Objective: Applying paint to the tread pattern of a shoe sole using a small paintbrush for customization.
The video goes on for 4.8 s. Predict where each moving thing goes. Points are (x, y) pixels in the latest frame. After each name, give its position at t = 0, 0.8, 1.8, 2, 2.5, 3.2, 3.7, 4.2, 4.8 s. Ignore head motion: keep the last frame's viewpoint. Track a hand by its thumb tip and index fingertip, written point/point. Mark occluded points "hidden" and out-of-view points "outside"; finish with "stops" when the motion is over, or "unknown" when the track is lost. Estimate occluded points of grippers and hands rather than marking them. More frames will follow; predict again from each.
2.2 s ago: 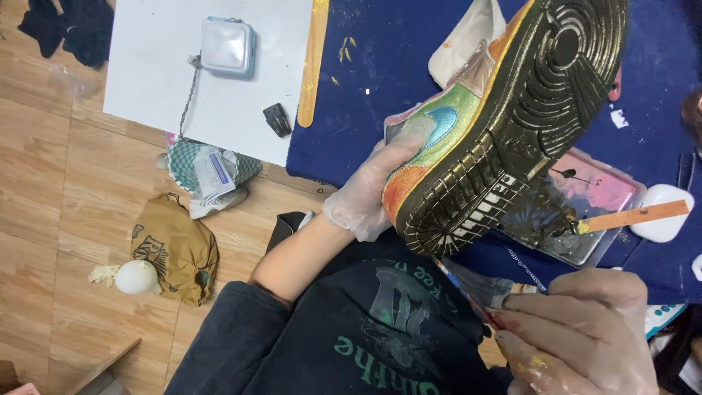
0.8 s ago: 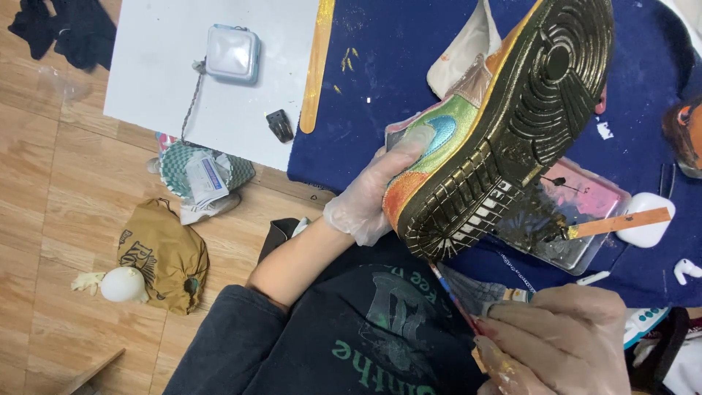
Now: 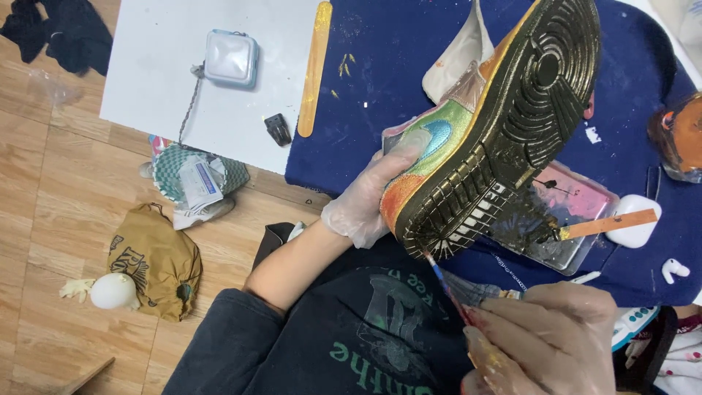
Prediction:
small blue paintbrush: (461, 314) (462, 314) (483, 302) (488, 303) (485, 301) (491, 300) (680, 317) (625, 253) (628, 252)
left hand: (418, 143)/(447, 137) (419, 144)/(446, 138) (420, 141)/(448, 135) (420, 143)/(448, 136) (419, 145)/(448, 137) (421, 142)/(448, 135) (426, 138)/(473, 147) (418, 136)/(458, 145) (445, 131)/(467, 136)
right hand: (457, 366)/(467, 327) (464, 376)/(467, 328) (485, 316)/(492, 301) (495, 320)/(500, 310) (486, 307)/(482, 315) (494, 306)/(500, 302) outside/(684, 306) (658, 263)/(608, 243) (655, 248)/(607, 246)

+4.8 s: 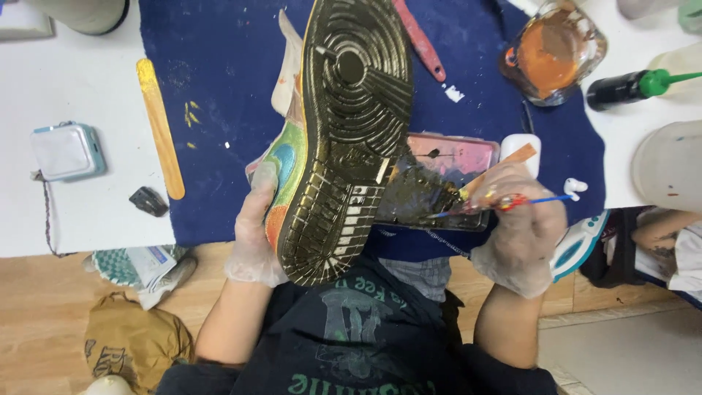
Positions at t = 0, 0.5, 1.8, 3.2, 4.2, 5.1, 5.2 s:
small blue paintbrush: (499, 205) (509, 209) (463, 209) (519, 262) (391, 297) (367, 307) (363, 305)
left hand: (277, 161)/(315, 150) (292, 164)/(316, 165) (284, 168)/(311, 161) (279, 173)/(313, 154) stops
right hand: (513, 196)/(484, 204) (517, 200)/(490, 211) (457, 199)/(453, 205) (575, 270)/(535, 237) (406, 336)/(393, 293) (378, 330)/(370, 310) (377, 334)/(368, 317)

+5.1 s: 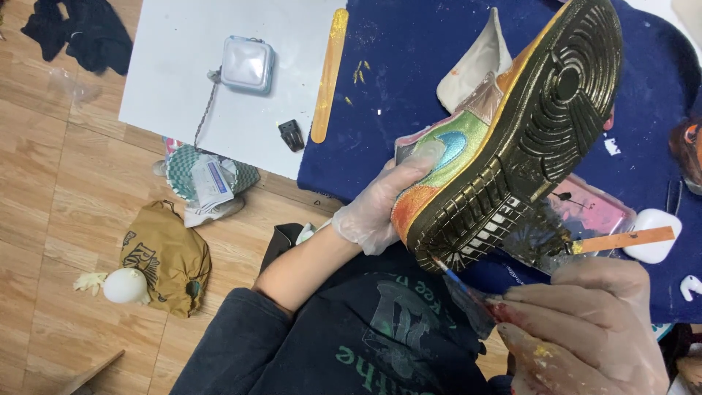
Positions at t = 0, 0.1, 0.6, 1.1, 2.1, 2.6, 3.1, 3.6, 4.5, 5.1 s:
multicolored sneaker with dark sole: (507, 143) (507, 142) (507, 141) (508, 141) (495, 150) (500, 152) (485, 145) (473, 142) (479, 141) (478, 138)
small blue paintbrush: (496, 311) (496, 307) (494, 310) (500, 308) (649, 360) (676, 355) (657, 311) (615, 286) (635, 292) (648, 301)
left hand: (433, 154)/(459, 148) (434, 155)/(459, 147) (433, 157)/(457, 148) (435, 154)/(463, 150) (434, 156)/(487, 160) (449, 143)/(470, 163) (400, 168)/(439, 144) (375, 165)/(436, 185) (398, 156)/(447, 161) (404, 172)/(445, 165)
right hand: (504, 337)/(496, 315) (506, 340)/(496, 320) (505, 347)/(498, 317) (508, 329)/(503, 324) (666, 388)/(612, 330) outside (698, 323)/(663, 322) (659, 316)/(637, 286) (687, 316)/(658, 306) (681, 313)/(660, 312)

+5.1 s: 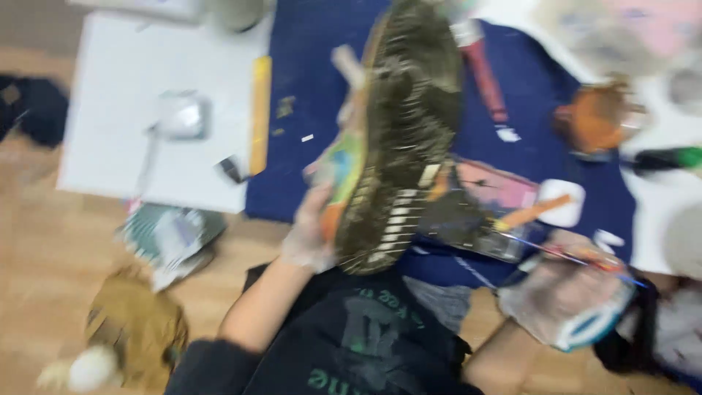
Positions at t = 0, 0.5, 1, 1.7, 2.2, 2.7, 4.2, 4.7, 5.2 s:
small blue paintbrush: (570, 257) (546, 250) (535, 235) (529, 226) (534, 249) (539, 237) (528, 233) (511, 225) (529, 225)
left hand: (333, 183)/(370, 171) (335, 150)/(367, 146) (323, 163)/(352, 130) (326, 194)/(338, 149) (339, 174)/(365, 152) (332, 163)/(375, 150) (339, 159)/(384, 152) (335, 159)/(383, 149) (339, 154)/(369, 128)
right hand: (596, 261)/(582, 264) (558, 239)/(536, 246) (545, 234)/(525, 230) (539, 229)/(518, 219) (540, 234)/(521, 236) (557, 234)/(522, 233) (541, 224)/(508, 228) (518, 221)/(499, 216) (540, 229)/(524, 220)

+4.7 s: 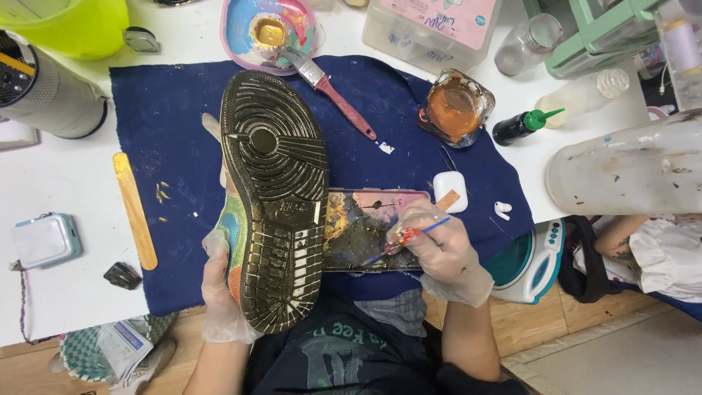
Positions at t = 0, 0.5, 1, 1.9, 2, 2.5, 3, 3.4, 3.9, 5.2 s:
multicolored sneaker with dark sole: (272, 205) (275, 207) (277, 207) (275, 207) (280, 202) (284, 199) (289, 197) (286, 197) (281, 202) (281, 205)
small blue paintbrush: (406, 239) (419, 231) (414, 232) (421, 240) (434, 240) (405, 284) (365, 297) (331, 306) (328, 323) (410, 225)
left hand: (216, 238)/(269, 208) (219, 231)/(249, 191) (225, 236)/(261, 198) (218, 233)/(239, 177) (220, 236)/(261, 202) (230, 237)/(259, 204) (235, 234)/(264, 207) (234, 236)/(266, 210) (233, 247)/(279, 228) (236, 270)/(242, 225)
right hand: (409, 235)/(395, 234) (431, 234)/(420, 228) (426, 233)/(413, 229) (435, 240)/(417, 240) (449, 235)/(436, 239) (416, 288)/(424, 293) (392, 320)/(384, 305) (364, 350)/(356, 318) (330, 330)/(328, 325) (632, 281)/(664, 313)

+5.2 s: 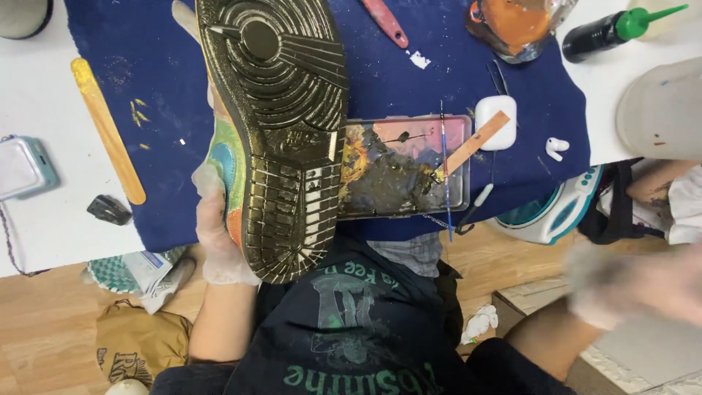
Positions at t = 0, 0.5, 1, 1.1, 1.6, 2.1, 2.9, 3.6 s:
large translucent bottle with red cap: (664, 110) (664, 110) (611, 230) (603, 249) (591, 231) (591, 228) (590, 231) (583, 240)
left hand: (228, 215)/(230, 161) (216, 166)/(245, 141) (204, 172)/(253, 144) (201, 181)/(264, 140) (205, 176)/(241, 150) (208, 177)/(254, 139) (206, 179)/(264, 142) (207, 178)/(266, 145)

